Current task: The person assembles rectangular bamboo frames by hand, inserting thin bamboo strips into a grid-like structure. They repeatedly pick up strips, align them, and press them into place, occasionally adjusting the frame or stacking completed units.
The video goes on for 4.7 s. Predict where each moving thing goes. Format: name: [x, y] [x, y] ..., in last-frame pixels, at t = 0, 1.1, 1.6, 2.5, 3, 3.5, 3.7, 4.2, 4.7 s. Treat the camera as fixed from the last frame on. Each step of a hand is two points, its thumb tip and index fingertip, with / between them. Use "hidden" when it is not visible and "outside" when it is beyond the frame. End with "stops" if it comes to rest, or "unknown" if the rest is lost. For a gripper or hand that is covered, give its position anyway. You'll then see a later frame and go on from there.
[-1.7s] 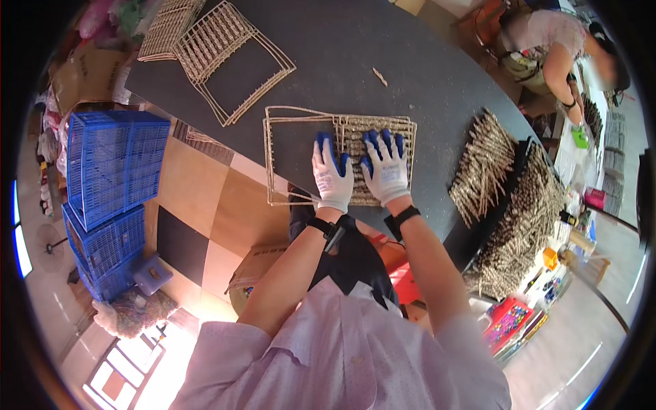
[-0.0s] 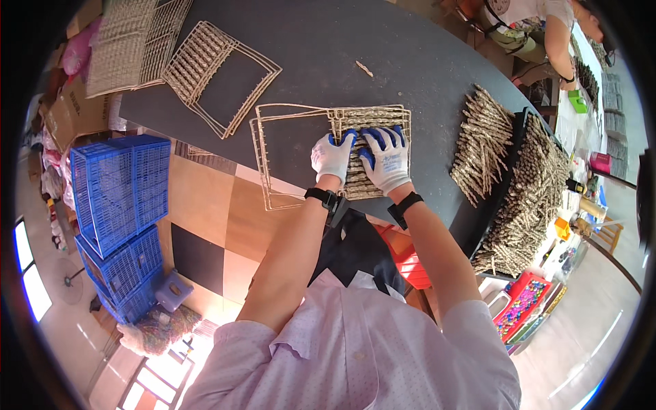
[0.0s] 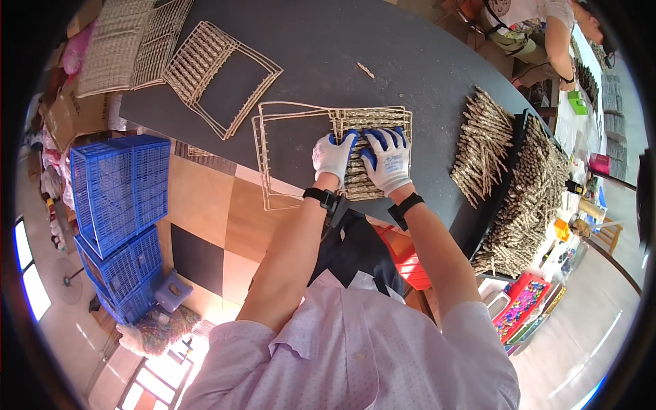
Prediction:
rectangular bamboo frame: [335, 154] [335, 149] [336, 155] [339, 150] [340, 139] [340, 142] [354, 147] [393, 182] [355, 120]
large bunch of bamboo strips: [367, 150] [367, 150] [367, 150] [368, 148] [370, 149] [375, 149] [374, 140] [373, 127] [367, 118]
small bunch of bamboo strips: [364, 190] [364, 190] [364, 190] [364, 190] [364, 190] [364, 190] [387, 185] hidden hidden
small bunch of bamboo strips: [372, 118] [372, 118] [372, 118] [372, 118] [372, 118] [372, 118] [395, 111] [434, 147] [414, 122]
left hand: [354, 135]/[342, 139] [350, 163]/[331, 140] [336, 142]/[345, 141] [357, 156]/[347, 143] [348, 150]/[340, 129] [351, 143]/[340, 129] [369, 152]/[359, 126] [411, 183]/[407, 162] [385, 150]/[382, 128]
right hand: [365, 156]/[369, 134] [367, 167]/[365, 133] [370, 171]/[365, 142] [371, 172]/[366, 130] [373, 165]/[370, 130] [371, 161]/[371, 130] [368, 158]/[367, 137] [357, 139]/[374, 124] [354, 130]/[356, 114]

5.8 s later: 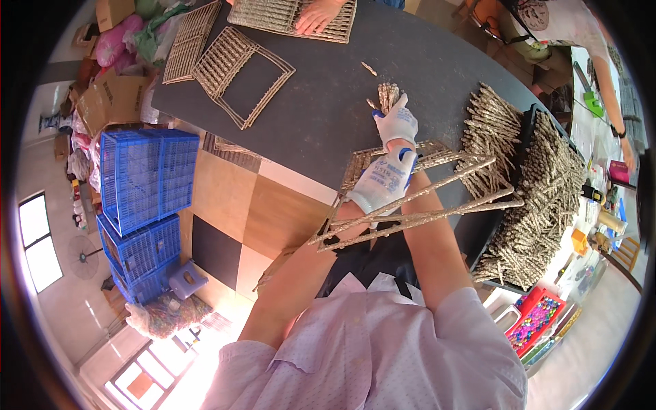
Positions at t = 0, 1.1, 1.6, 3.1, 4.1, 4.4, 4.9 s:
rectangular bamboo frame: [405, 190] [334, 124] [322, 119] [441, 174] [388, 121] [376, 125] [332, 136]
large bunch of bamboo strips: [390, 100] [376, 98] [355, 99] [464, 184] hidden hidden hidden
small bunch of bamboo strips: hidden [351, 188] [349, 165] [439, 227] [403, 172] [391, 177] [383, 178]
small bunch of bamboo strips: [430, 156] [403, 127] [376, 94] [492, 172] [445, 92] [439, 99] [367, 80]
left hand: [408, 176]/[407, 160] [360, 156]/[359, 130] [339, 131]/[337, 113] [443, 196]/[450, 179] [403, 119]/[400, 111] [391, 134]/[397, 117] [341, 117]/[342, 108]
right hand: [377, 114]/[408, 93] [357, 106]/[367, 92] [340, 115]/[348, 115] [455, 186]/[456, 174] [397, 185]/[404, 159] [385, 198]/[384, 175] [375, 185]/[375, 167]

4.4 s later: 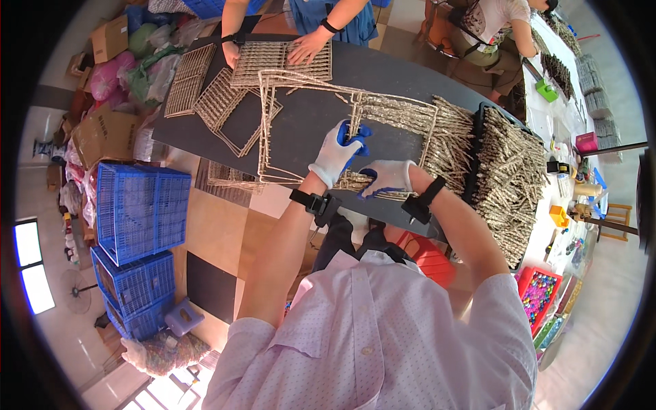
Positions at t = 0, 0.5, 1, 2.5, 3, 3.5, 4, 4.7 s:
rectangular bamboo frame: [348, 137] [315, 153] [315, 138] [263, 181] [258, 190] [248, 204] [273, 192] [296, 171]
small bunch of bamboo strips: [367, 182] [359, 184] [351, 172] [428, 202] [431, 194] hidden hidden hidden
small bunch of bamboo strips: [396, 112] [338, 107] [351, 98] [278, 145] [276, 150] [272, 165] [303, 159] [327, 129]
left hand: [360, 142]/[364, 129] [321, 137]/[321, 131] [327, 132]/[327, 123] [265, 184]/[265, 174] [263, 187]/[263, 178] [256, 198]/[256, 192] [280, 183]/[280, 182] [301, 157]/[303, 158]
right hand: [363, 197]/[360, 181] [354, 188]/[352, 174] [350, 181]/[347, 168] [414, 214]/[424, 211] [435, 207]/[438, 201] [356, 184]/[343, 168] [454, 168]/[457, 158] [317, 150]/[302, 119]

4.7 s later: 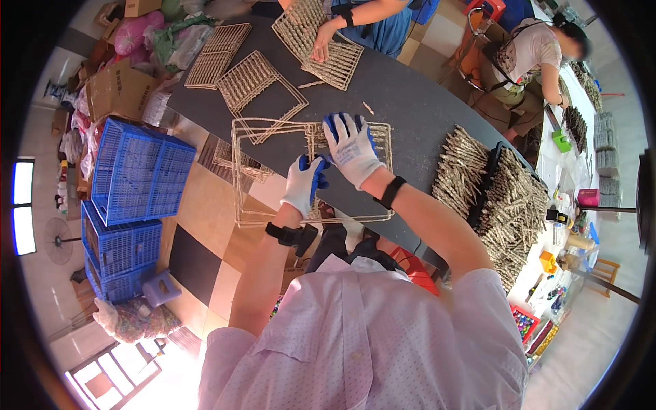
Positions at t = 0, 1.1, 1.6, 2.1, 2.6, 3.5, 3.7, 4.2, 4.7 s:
rectangular bamboo frame: [312, 171] [326, 174] [317, 167] [325, 166] [325, 166] [332, 167] [333, 166] [294, 179] [266, 189]
small bunch of bamboo strips: [352, 136] [359, 143] [358, 139] [374, 138] [375, 135] [377, 135] [380, 137] [464, 126] [468, 155]
left hand: [320, 159]/[322, 160] [336, 171]/[324, 166] [329, 175]/[322, 162] [339, 167]/[331, 162] [334, 171]/[329, 161] [346, 170]/[344, 166] [347, 168]/[345, 165] [303, 173]/[303, 169] [277, 185]/[277, 181]
right hand: [337, 155]/[330, 121] [345, 148]/[340, 129] [349, 155]/[351, 133] [365, 153]/[356, 124] [363, 149]/[361, 139] [370, 146]/[369, 131] [371, 142]/[371, 126] [457, 131]/[461, 117] [460, 168]/[469, 152]

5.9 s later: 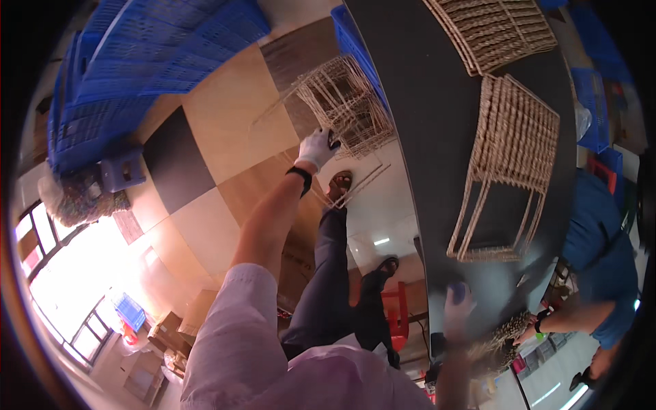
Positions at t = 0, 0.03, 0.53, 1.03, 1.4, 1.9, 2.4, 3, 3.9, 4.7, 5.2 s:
rectangular bamboo frame: [324, 141] [329, 135] [328, 111] stops
half-filled rectangular bamboo frame: [509, 176] [509, 176] [509, 176] [509, 176] [512, 178] [537, 255] [489, 292] [461, 299] [466, 292] [462, 323] [451, 299]
left hand: [337, 146]/[326, 137] [343, 137]/[331, 128] [365, 121]/[365, 113] [369, 206]/[372, 195] [420, 245]/[425, 231] [451, 304]/[455, 294] [434, 288]/[436, 287] [402, 269]/[405, 266] [416, 269]/[415, 251] [457, 326]/[472, 320] [459, 292]/[453, 270]
right hand: [449, 287]/[458, 283] [450, 291]/[458, 288] [442, 302]/[449, 299] [519, 246]/[521, 242] [523, 202]/[525, 198] [511, 271]/[511, 263] [453, 309]/[453, 300] [476, 325]/[477, 308] [474, 310]/[469, 303] [462, 314]/[470, 306] [464, 303]/[467, 297]

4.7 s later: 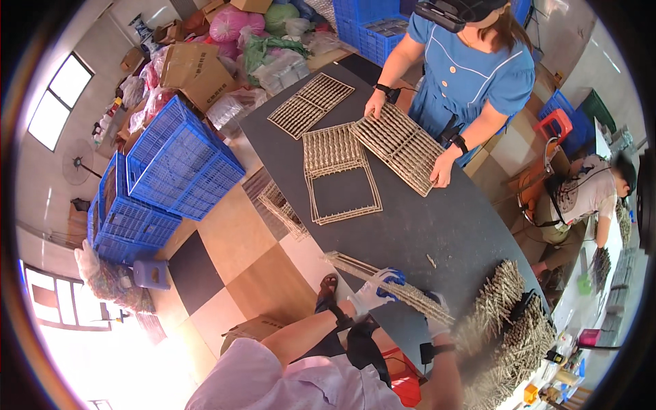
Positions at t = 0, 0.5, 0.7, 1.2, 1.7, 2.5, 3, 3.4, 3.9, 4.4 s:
half-filled rectangular bamboo frame: [387, 284] [382, 280] [385, 276] [379, 268] [373, 273] [373, 274] [373, 277] [375, 276] [373, 276] [370, 272]
left hand: [397, 298]/[402, 282] [394, 276]/[378, 261] [397, 281]/[385, 258] [396, 291]/[396, 263] [387, 284]/[388, 260] [393, 279]/[389, 256] [385, 279]/[368, 264] [385, 265]/[386, 266] [384, 268]/[376, 267] [381, 266]/[373, 261]
right hand: [425, 304]/[430, 294] [430, 299]/[435, 295] [427, 296]/[427, 296] [425, 267]/[427, 272] [417, 293]/[419, 297] [418, 282]/[431, 271] [395, 282]/[401, 266] [398, 284]/[406, 266] [388, 291]/[408, 263] [389, 290]/[402, 263]

